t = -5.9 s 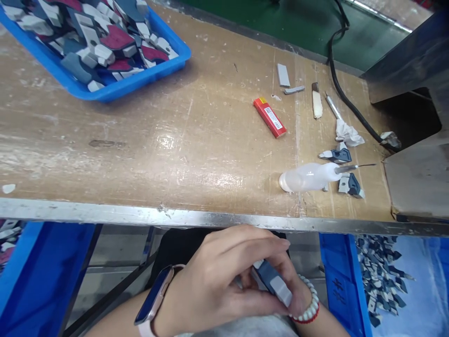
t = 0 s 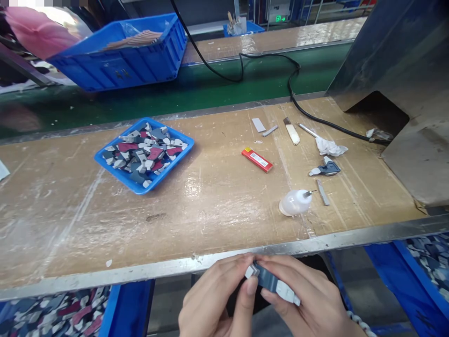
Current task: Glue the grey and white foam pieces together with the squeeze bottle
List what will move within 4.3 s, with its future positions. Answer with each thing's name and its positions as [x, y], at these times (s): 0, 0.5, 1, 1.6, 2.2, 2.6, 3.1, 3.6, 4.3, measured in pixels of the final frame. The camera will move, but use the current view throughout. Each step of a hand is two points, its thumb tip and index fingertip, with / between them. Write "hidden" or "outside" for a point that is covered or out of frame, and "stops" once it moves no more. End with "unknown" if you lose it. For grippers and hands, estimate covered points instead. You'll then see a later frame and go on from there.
grey and white foam piece: [271, 283] [272, 280] [280, 287] [282, 294] [279, 331] [277, 302] [279, 298] [276, 306] [278, 301]
right hand: [267, 293]/[259, 270] [274, 293]/[260, 273] [280, 296]/[264, 274] [276, 296]/[262, 279] [260, 278]/outside [261, 282]/[279, 314] [264, 276]/[277, 304] [264, 281]/outside [275, 281]/[294, 335]

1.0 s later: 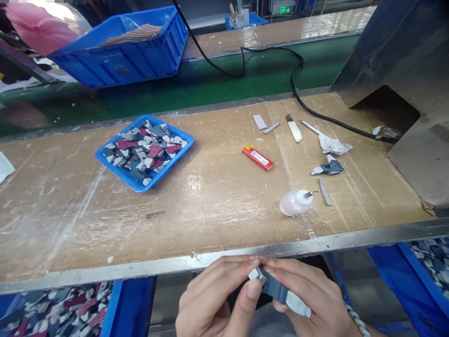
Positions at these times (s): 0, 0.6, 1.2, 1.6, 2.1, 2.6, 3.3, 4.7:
grey and white foam piece: [278, 289] [280, 296] [277, 333] [275, 302] [277, 300] [274, 307] [276, 302] [273, 317]
right hand: [277, 298]/[262, 275] [274, 298]/[260, 280] [258, 278]/outside [259, 282]/[277, 315] [262, 277]/[275, 305] [263, 281]/outside [273, 283]/outside [256, 292]/outside

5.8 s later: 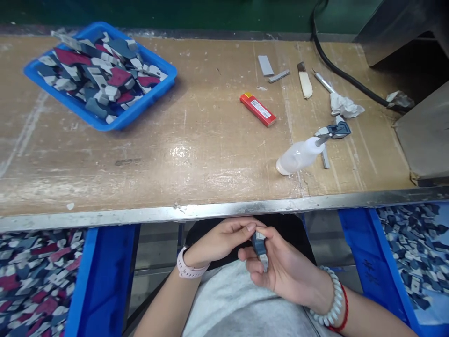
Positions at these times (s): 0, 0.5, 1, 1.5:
grey and white foam piece: [260, 246] [264, 268] [259, 248] [265, 254]
left hand: [260, 226]/[270, 232] [262, 276]/[262, 263] [262, 271]/[254, 248] [267, 273]/[259, 260]
right hand: [252, 227]/[243, 234] [247, 252]/[246, 274] [259, 255]/[249, 242] [264, 261]/[252, 244]

